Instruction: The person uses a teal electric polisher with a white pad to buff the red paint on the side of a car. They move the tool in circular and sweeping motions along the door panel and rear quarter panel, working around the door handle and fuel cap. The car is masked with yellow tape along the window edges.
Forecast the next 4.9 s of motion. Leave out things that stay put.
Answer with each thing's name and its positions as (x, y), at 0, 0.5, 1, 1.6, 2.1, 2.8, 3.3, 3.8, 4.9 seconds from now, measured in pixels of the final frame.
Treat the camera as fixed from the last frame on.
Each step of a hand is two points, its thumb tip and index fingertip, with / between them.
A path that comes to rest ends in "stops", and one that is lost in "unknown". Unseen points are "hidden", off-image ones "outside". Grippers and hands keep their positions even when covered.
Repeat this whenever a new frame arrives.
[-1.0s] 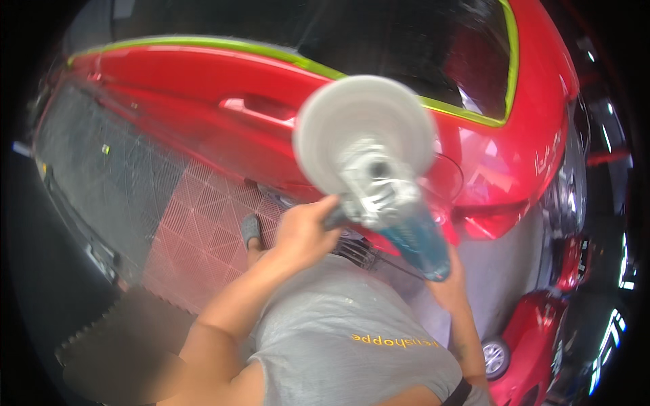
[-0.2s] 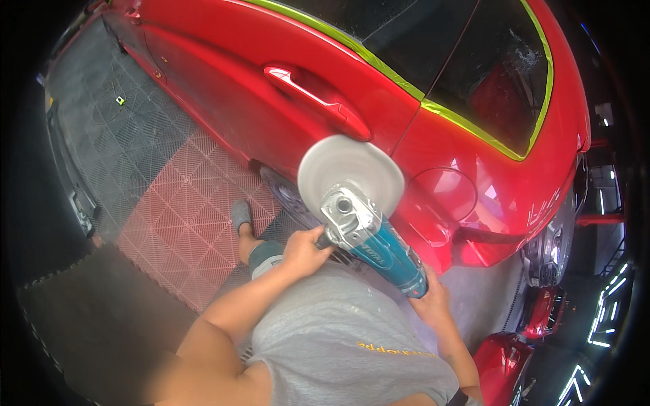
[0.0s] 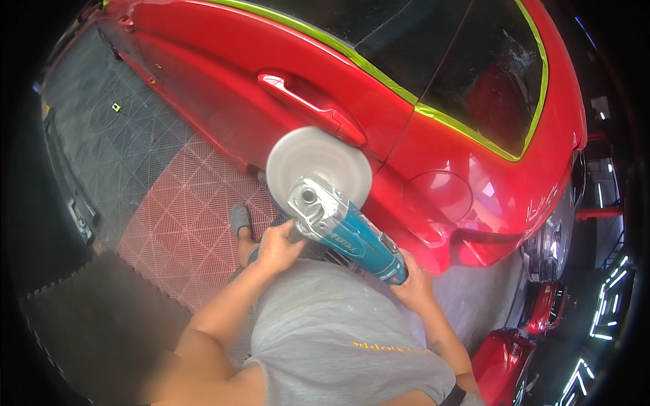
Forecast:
teal electric polisher with white pad: (327, 211) (375, 233) (354, 206) (364, 223) (282, 127) (348, 172) (333, 163) (370, 215) (402, 229)
left hand: (308, 240)/(306, 225) (349, 262)/(349, 248) (319, 250)/(308, 231) (326, 259)/(318, 236) (250, 155)/(252, 133) (297, 198)/(300, 179) (299, 198)/(303, 178) (342, 248)/(345, 232) (377, 254)/(382, 242)
right hand: (391, 281)/(399, 250) (420, 303)/(431, 275) (395, 301)/(403, 269) (387, 314)/(399, 287) (337, 242)/(358, 203) (374, 290)/(399, 254) (384, 276)/(407, 235) (419, 309)/(436, 274) (458, 311)/(474, 277)

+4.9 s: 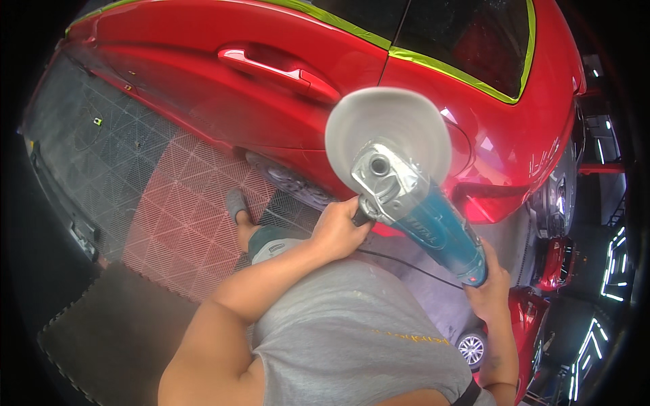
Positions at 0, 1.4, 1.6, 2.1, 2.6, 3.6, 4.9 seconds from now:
teal electric polisher with white pad: (396, 189) (350, 212) (311, 190) (243, 137) (256, 162) (143, 113) (117, 95)
left hand: (372, 219)/(375, 205) (324, 239)/(321, 226) (289, 220)/(284, 208) (218, 179)/(208, 172) (235, 200)/(230, 186) (134, 140)/(134, 135) (108, 116)/(112, 113)
right hand: (467, 274)/(480, 235) (394, 277)/(403, 246) (369, 261)/(380, 229) (326, 227)/(332, 189) (338, 237)/(344, 199) (202, 159)/(210, 124) (156, 125)/(165, 105)

